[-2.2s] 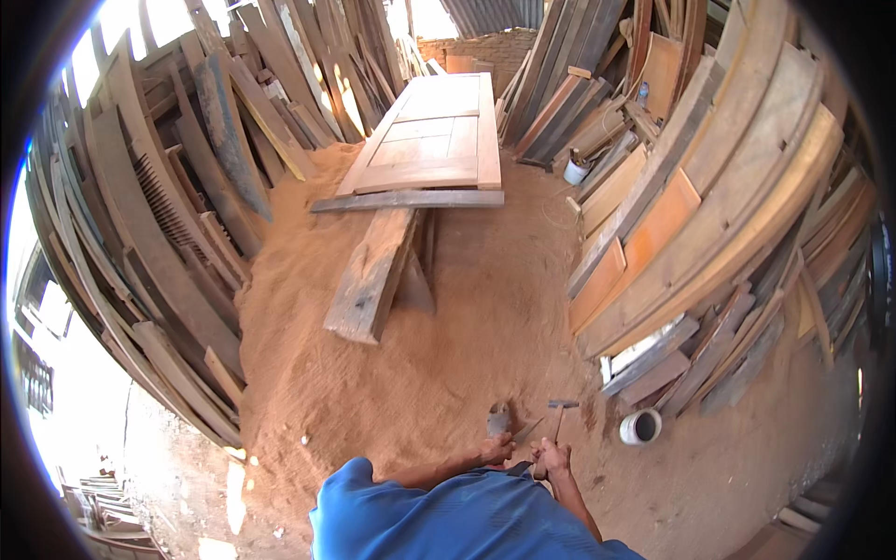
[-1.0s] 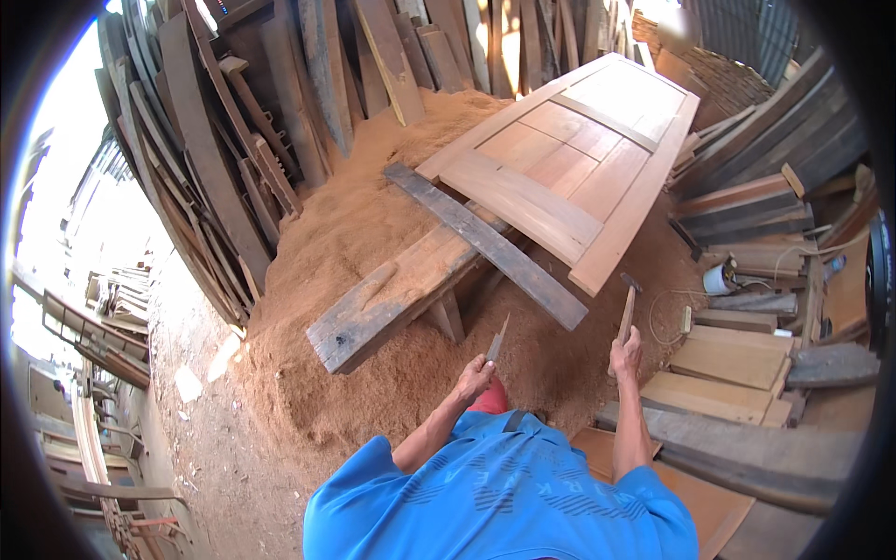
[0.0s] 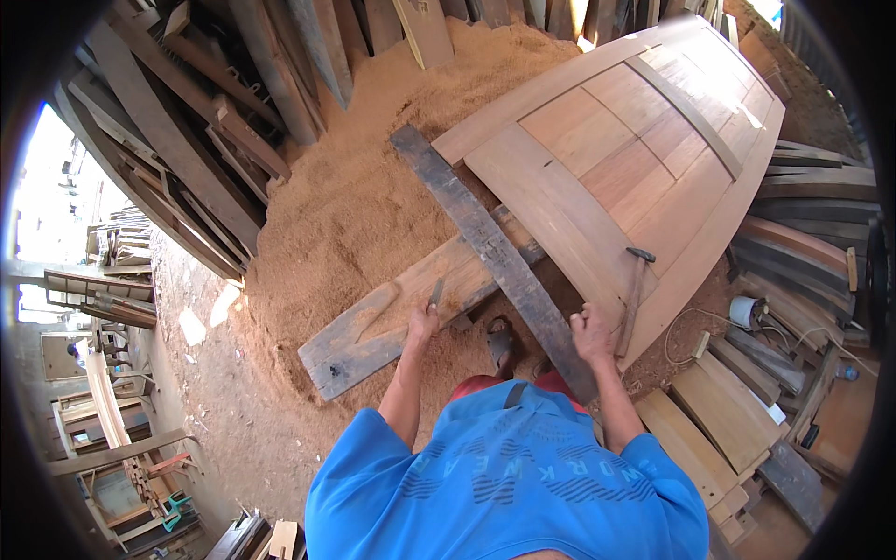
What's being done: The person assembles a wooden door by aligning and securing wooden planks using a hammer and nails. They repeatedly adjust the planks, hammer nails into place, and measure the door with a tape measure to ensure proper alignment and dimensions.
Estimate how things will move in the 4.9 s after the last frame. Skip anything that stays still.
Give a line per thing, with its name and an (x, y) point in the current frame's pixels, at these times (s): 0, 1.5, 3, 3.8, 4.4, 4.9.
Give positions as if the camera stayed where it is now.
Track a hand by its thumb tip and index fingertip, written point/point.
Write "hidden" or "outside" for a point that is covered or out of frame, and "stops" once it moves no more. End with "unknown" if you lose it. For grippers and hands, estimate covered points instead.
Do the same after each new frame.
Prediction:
dark weathered plank: (496, 252) (481, 237) (485, 241) (487, 241) stops
thin gray pointed wedge: (437, 291) (451, 246) stops
left hand: (433, 306)/(433, 304) (454, 251)/(450, 244) stops
right hand: (574, 320)/(587, 306) (552, 324)/(563, 329) stops

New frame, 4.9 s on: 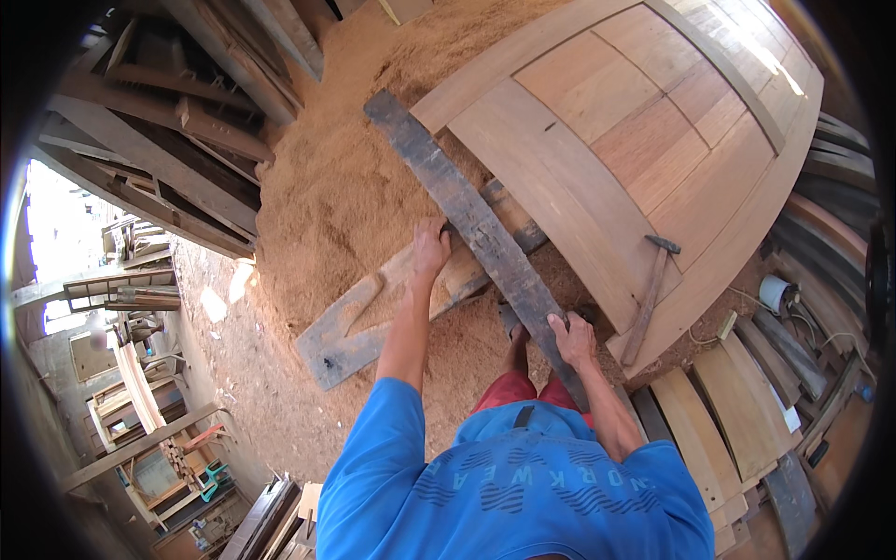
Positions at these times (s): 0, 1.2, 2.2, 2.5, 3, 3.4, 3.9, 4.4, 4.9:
dark weathered plank: (482, 231) (493, 243) (478, 226) (488, 245) (509, 262) (490, 259) (487, 265) (430, 279) (427, 285)
left hand: (444, 234)/(444, 221) (475, 233)/(441, 221) (452, 237)/(447, 226) (439, 235)/(439, 229) (429, 227)/(425, 220) (473, 203)/(437, 193) (476, 207)/(437, 190) (443, 199)/(411, 185) (449, 205)/(428, 195)
right hand: (553, 317)/(566, 318) (641, 314)/(668, 299) (548, 312)/(563, 312) (542, 312)/(558, 311) (538, 310)/(549, 310) (585, 334)/(588, 331) (626, 397)/(624, 397) (631, 370)/(632, 367) (622, 355)/(626, 354)

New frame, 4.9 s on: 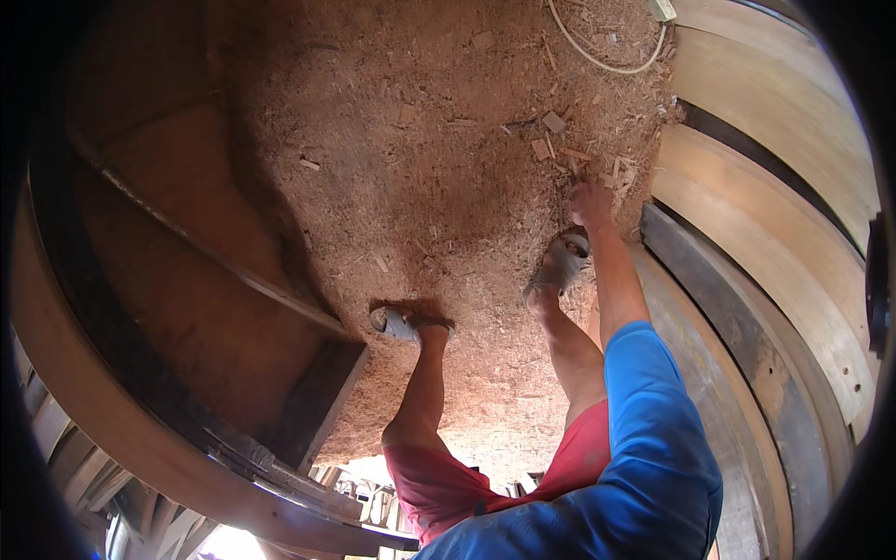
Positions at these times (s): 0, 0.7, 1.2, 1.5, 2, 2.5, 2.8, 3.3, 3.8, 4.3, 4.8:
dark weathered plank: (273, 483) (275, 455) (250, 471) (217, 490) (222, 447) (222, 441) (223, 443) (222, 441) (219, 438) (223, 445) (220, 449)
small light wood sliver: (575, 169) (561, 305) (290, 553) (262, 506) (253, 455) (240, 438) (241, 443) (234, 446) (245, 448) (234, 446) (233, 444)
left hand: (207, 457)/(207, 443) (211, 438)/(205, 438) (219, 461)/(214, 453) (290, 515)/(285, 502) (265, 466)/(260, 460) (243, 443)/(241, 436) (244, 447)/(239, 444) (238, 449)/(232, 448) (257, 460)/(253, 457) (235, 445)/(231, 445) (238, 447)/(235, 447)
right hand: (572, 205)/(576, 192) (556, 306)/(552, 309) (287, 559)/(295, 552) (268, 524)/(270, 521) (311, 483)/(315, 456) (314, 477)/(318, 446) (315, 480)/(321, 449) (314, 480)/(320, 453) (312, 475)/(321, 449) (312, 482)/(321, 457) (306, 487)/(316, 465)

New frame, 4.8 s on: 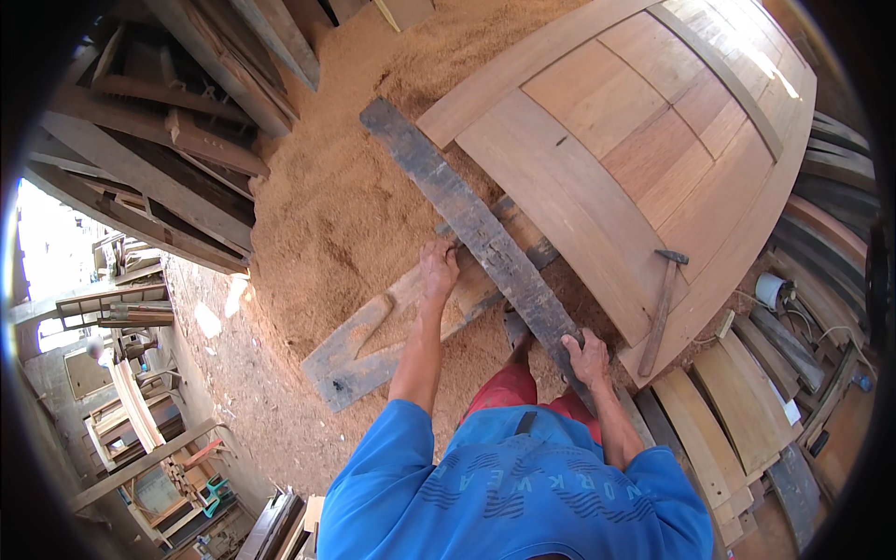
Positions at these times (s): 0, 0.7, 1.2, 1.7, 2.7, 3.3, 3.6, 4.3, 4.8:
wooden-handled hammer: (661, 304) (661, 304) (661, 304) (661, 304) (661, 304) (668, 287) (672, 282) (511, 237) (504, 220)
left hand: (451, 250)/(452, 247) (453, 253)/(454, 249) (454, 250)/(454, 246) (454, 247)/(456, 242) (459, 252)/(459, 246) (495, 257)/(464, 251) (498, 251)/(465, 251) stops
right hand: (566, 338)/(581, 334) (569, 333)/(580, 331) (566, 334)/(580, 334) (567, 334)/(581, 331) (567, 333)/(581, 331) (649, 327)/(676, 315) (660, 325)/(676, 311) (553, 273)/(545, 239) (545, 264)/(539, 227)

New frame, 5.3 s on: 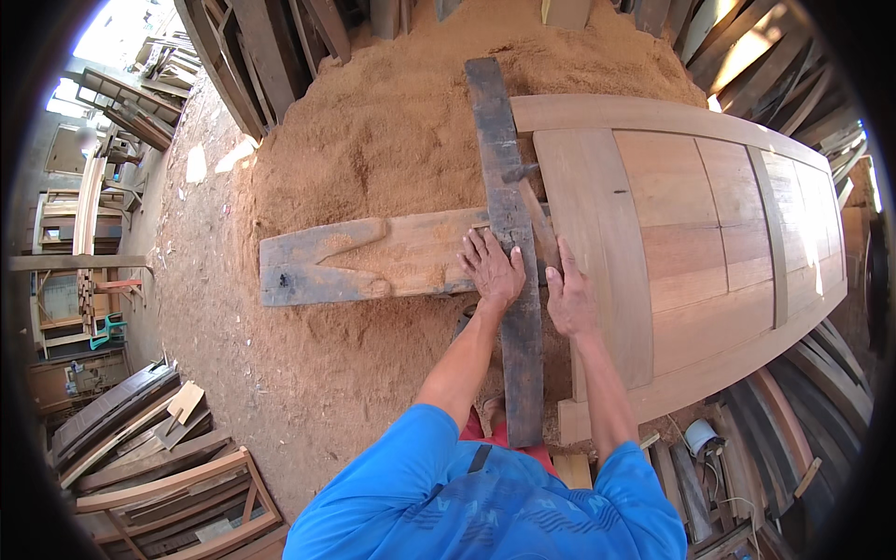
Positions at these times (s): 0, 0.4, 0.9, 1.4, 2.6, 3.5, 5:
wooden-handled hammer: (536, 214) (542, 216) (554, 210) (556, 241) (545, 333) (541, 320) (562, 506)
dark weathered plank: (512, 237) (513, 236) (512, 240) hidden (513, 253) (511, 251) (522, 279)
right hand: (554, 272)/(566, 240) (560, 270)/(571, 262) (553, 278)/(565, 271) (551, 280)/(565, 276) (516, 373)/(532, 367) (515, 334)/(535, 326) (545, 500)/(532, 493)

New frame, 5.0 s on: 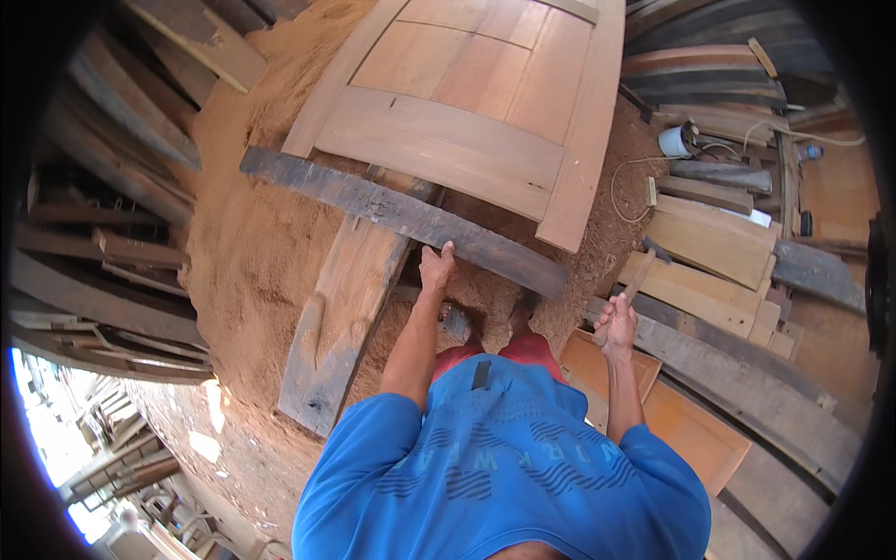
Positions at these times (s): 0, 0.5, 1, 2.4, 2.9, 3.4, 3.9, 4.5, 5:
wooden-handled hammer: (637, 280) (567, 305) (567, 294) (463, 220) (409, 205) (404, 195) (399, 195) (399, 156) (396, 151)
dark weathered plank: (406, 217) (388, 213) (388, 216) (397, 205) (380, 211) (370, 214) stops
left hand: (450, 243)/(435, 251) (449, 243)/(444, 255) (492, 264)/(480, 264) (488, 268)/(467, 269) (499, 256)/(485, 253) (460, 298)/(456, 291) (382, 257)/(362, 248) (424, 312)/(413, 295) (437, 340)/(429, 326)
right hand: (622, 294)/(609, 302) (562, 314)/(559, 328) (565, 303)/(561, 316) (483, 270)/(487, 253) (435, 233)/(445, 223) (423, 239)/(436, 236) (419, 243)/(433, 239) (409, 224)/(421, 230) (412, 218)/(425, 218)

